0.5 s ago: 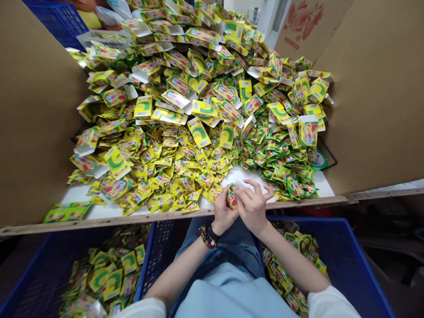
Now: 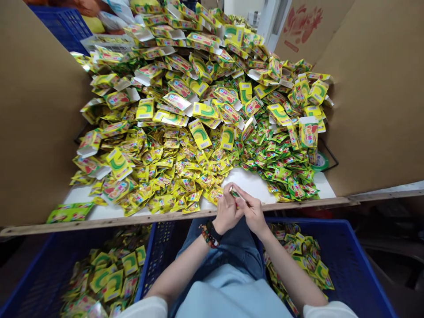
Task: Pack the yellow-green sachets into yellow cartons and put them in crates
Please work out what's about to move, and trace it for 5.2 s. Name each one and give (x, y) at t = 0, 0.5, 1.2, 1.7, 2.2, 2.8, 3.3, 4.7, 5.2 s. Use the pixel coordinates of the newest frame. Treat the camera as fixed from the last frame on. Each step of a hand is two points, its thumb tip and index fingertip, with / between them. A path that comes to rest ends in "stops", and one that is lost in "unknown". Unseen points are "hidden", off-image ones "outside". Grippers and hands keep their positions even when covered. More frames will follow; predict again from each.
yellow carton: (199, 133) (199, 133) (199, 133) (199, 133) (199, 133) (199, 133) (197, 133) (237, 196) (235, 196)
bunch of yellow-green sachets: hidden hidden hidden hidden (245, 174) (236, 181) (243, 181) (243, 185) hidden
left hand: (241, 203)/(237, 187) (240, 202)/(237, 186) (242, 210)/(238, 189) (209, 181)/(209, 178) (229, 170)/(223, 167) (235, 181)/(231, 182) (202, 131)/(187, 131) (242, 201)/(235, 185) (239, 200)/(235, 184)
right hand: (234, 197)/(229, 189) (236, 190)/(231, 184) (247, 207)/(239, 197) (260, 166)/(252, 154) (255, 171)/(254, 171) (237, 177)/(236, 174) (245, 182)/(243, 178) (239, 187)/(239, 181) (239, 197)/(228, 193)

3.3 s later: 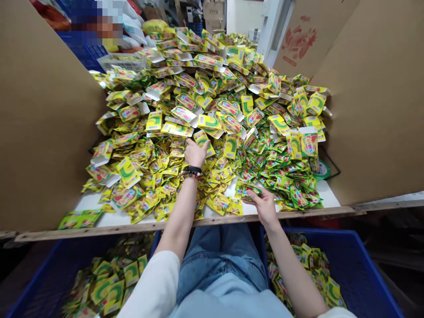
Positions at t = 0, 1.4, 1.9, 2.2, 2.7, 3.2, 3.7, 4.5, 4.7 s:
yellow carton: (203, 143) (241, 205) (239, 205) (242, 207) (242, 206) (240, 207) hidden hidden hidden
left hand: (208, 141)/(193, 141) (247, 209)/(240, 194) (243, 208)/(239, 192) (247, 214)/(236, 195) (243, 210)/(241, 196) (249, 215)/(245, 197) (214, 182)/(218, 178) (222, 194)/(221, 188) (225, 195)/(224, 190)
right hand: (248, 191)/(247, 187) (243, 196)/(243, 189) (243, 206)/(232, 201) (239, 207)/(242, 186) (239, 209)/(234, 196) (245, 211)/(236, 201) (242, 193)/(239, 188) (247, 201)/(242, 199) (253, 197)/(246, 196)

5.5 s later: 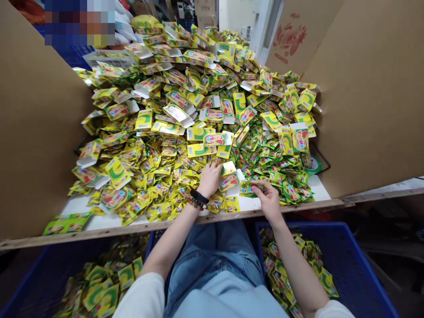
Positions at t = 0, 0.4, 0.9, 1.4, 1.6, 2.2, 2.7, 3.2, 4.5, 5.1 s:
yellow carton: (226, 169) (231, 182) (237, 206) (231, 206) (228, 202) (232, 205) (228, 205) (227, 205) hidden hidden
bunch of yellow-green sachets: (250, 188) (254, 184) (243, 197) hidden hidden hidden hidden hidden hidden hidden
left hand: (222, 176)/(223, 167) (229, 188)/(224, 171) (240, 211)/(236, 194) (240, 210)/(232, 195) (235, 206)/(230, 192) (239, 213)/(232, 201) (235, 210)/(226, 196) (234, 209)/(227, 195) (216, 203)/(217, 195) (222, 187)/(218, 183)
right hand: (253, 187)/(252, 184) (259, 183)/(258, 179) (241, 195)/(233, 195) (237, 198)/(227, 190) (234, 198)/(226, 193) (228, 205)/(224, 193) (224, 215)/(221, 200) (224, 214)/(220, 198) (250, 176)/(249, 169) (246, 186)/(251, 181)

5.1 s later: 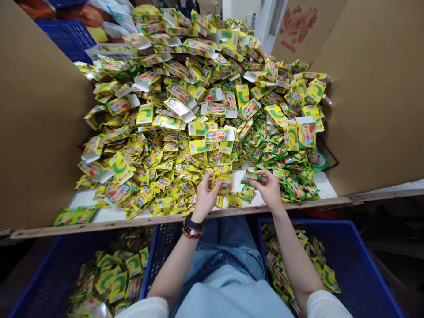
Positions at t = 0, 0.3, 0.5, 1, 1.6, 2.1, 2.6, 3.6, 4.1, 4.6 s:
yellow carton: hidden hidden hidden hidden (236, 178) (233, 186) (243, 193) (239, 184) (238, 200) (233, 201)
bunch of yellow-green sachets: (252, 177) (238, 187) (236, 191) (241, 200) (266, 189) (267, 189) (264, 190) (259, 180) (243, 193) hidden
left hand: (223, 182)/(219, 178) (238, 188)/(233, 182) (235, 188)/(231, 182) (240, 198)/(237, 194) (231, 178)/(224, 172) (234, 186)/(233, 189) (251, 206)/(253, 189) (242, 189)/(243, 167) (246, 203)/(238, 186) (237, 201)/(233, 187)
right hand: (248, 181)/(253, 176) (235, 192)/(236, 184) (241, 186)/(239, 184) (241, 203)/(240, 192) (270, 187)/(270, 183) (270, 187)/(273, 185) (268, 187)/(269, 184) (261, 184)/(257, 178) (243, 194)/(235, 192) (236, 197)/(229, 193)

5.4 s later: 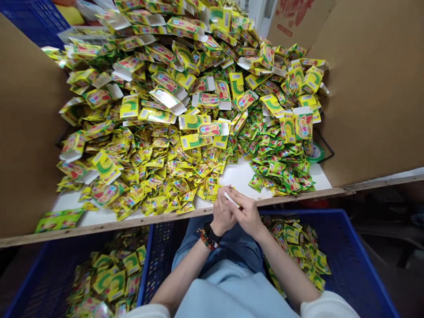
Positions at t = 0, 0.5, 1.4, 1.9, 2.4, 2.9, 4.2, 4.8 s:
yellow carton: (195, 141) (195, 141) (195, 141) (195, 141) (190, 141) (217, 180) (226, 199) (228, 198)
bunch of yellow-green sachets: hidden hidden (249, 180) (229, 183) (245, 180) (250, 178) hidden hidden
left hand: (237, 204)/(230, 187) (235, 202)/(228, 187) (208, 181)/(211, 181) (222, 177)/(227, 176) (196, 147)/(197, 135) (221, 184)/(213, 166) (232, 200)/(224, 183) (233, 201)/(229, 186)
right hand: (227, 204)/(225, 188) (225, 202)/(222, 185) (249, 184)/(241, 179) (227, 185)/(225, 181) (247, 178)/(246, 172) (253, 177)/(252, 170) (233, 195)/(223, 189) (228, 195)/(224, 187)

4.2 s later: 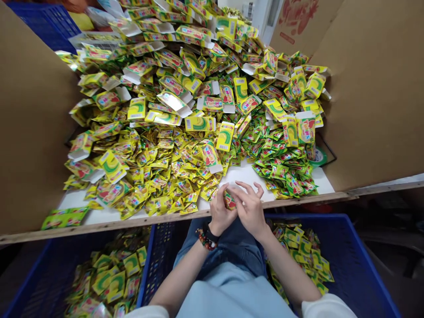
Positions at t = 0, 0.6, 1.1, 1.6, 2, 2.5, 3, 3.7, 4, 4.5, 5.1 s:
yellow carton: (211, 156) (211, 156) (211, 156) (211, 156) (211, 156) (211, 156) (211, 156) (210, 156) (215, 160) (236, 191) (241, 198)
bunch of yellow-green sachets: hidden hidden hidden hidden hidden hidden (238, 181) (249, 181) (254, 180) (251, 184) (244, 185)
left hand: (235, 201)/(227, 184) (236, 202)/(232, 187) (234, 201)/(231, 187) (236, 206)/(233, 189) (220, 193)/(220, 190) (226, 195)/(223, 196) (231, 180)/(233, 179) (216, 171)/(222, 158) (210, 165)/(221, 154) (235, 194)/(234, 179) (247, 203)/(239, 186)
right hand: (237, 196)/(227, 189) (232, 196)/(228, 188) (230, 200)/(226, 190) (226, 207)/(221, 190) (277, 214)/(274, 204) (258, 167)/(254, 162) (245, 173)/(242, 178) (248, 181)/(248, 180) (255, 179)/(255, 175) (250, 182)/(246, 180) (244, 184)/(242, 189)

